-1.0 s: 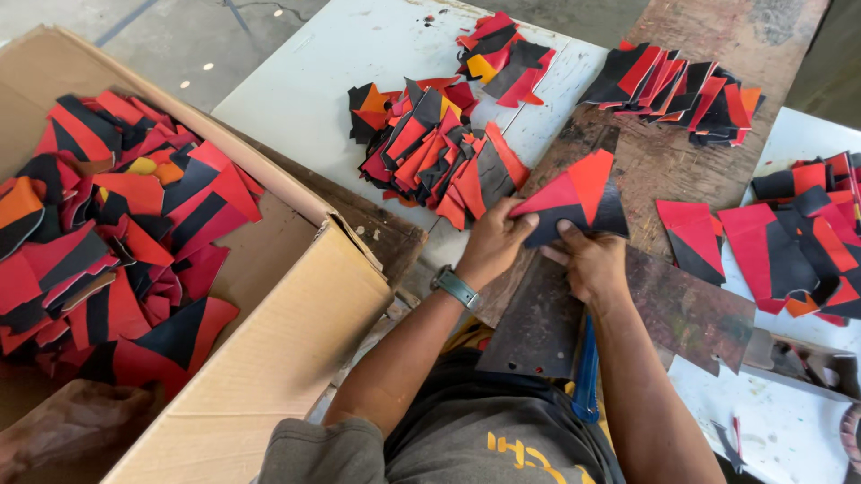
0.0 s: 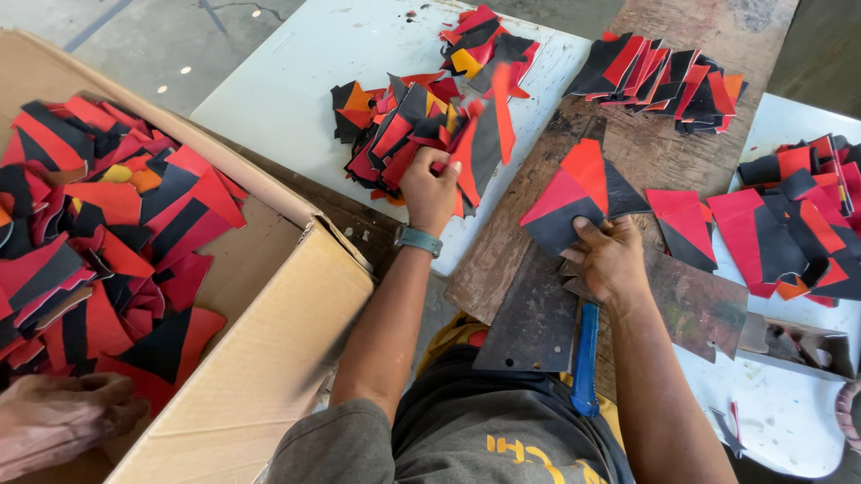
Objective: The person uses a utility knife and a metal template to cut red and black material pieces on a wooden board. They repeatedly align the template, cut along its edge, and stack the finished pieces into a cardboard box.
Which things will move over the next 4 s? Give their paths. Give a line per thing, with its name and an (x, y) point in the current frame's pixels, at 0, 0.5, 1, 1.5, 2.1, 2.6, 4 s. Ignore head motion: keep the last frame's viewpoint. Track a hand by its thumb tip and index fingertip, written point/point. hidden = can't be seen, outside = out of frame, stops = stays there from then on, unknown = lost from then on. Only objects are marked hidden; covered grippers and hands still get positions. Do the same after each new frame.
bunch of red, orange and black triangular-patterned pieces: (579, 195) (592, 199) (574, 200) (565, 204) (589, 202) (613, 205) (640, 211)
red-orange piece with a wide black stripe: (486, 141) (513, 195) (513, 195) (513, 195) (519, 198) (519, 175) (549, 173)
left hand: (457, 163)/(445, 159) (485, 218)/(472, 221) (514, 203)/(510, 186) (539, 240)/(536, 236) (509, 234)/(485, 191) (483, 189)/(472, 180) (507, 204)/(509, 188)
right hand: (578, 218)/(591, 208) (593, 223)/(601, 200) (579, 225)/(586, 212) (574, 222)/(580, 211) (600, 227)/(608, 203) (628, 231)/(634, 213) (650, 237)/(658, 227)

